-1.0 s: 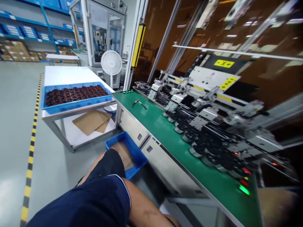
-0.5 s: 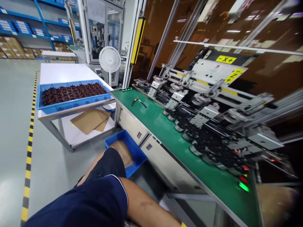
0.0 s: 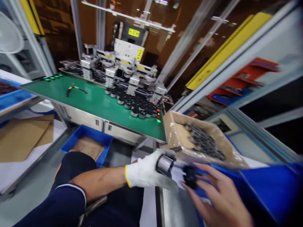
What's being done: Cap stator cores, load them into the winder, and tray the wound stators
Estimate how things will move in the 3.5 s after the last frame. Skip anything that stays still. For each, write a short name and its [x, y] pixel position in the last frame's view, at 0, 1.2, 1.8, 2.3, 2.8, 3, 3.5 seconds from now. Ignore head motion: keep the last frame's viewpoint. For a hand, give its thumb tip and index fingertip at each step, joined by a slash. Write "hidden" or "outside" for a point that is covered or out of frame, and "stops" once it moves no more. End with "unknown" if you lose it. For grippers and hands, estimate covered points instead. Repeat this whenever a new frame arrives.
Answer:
silver stator core: [164, 165] [164, 169] [181, 171] [198, 174] [196, 187] [194, 189] [191, 178]
black plastic end cap: [190, 176] [181, 181] [206, 172] [200, 171] [199, 180] [196, 183] [194, 171]
left hand: [182, 202]/[177, 158] [175, 192]/[175, 163] unknown
right hand: [187, 181]/[189, 176] [185, 189]/[186, 177] [188, 198]/[206, 187] [213, 197]/[228, 183] [197, 189]/[203, 182] [196, 190]/[199, 182] [194, 183]/[207, 171]

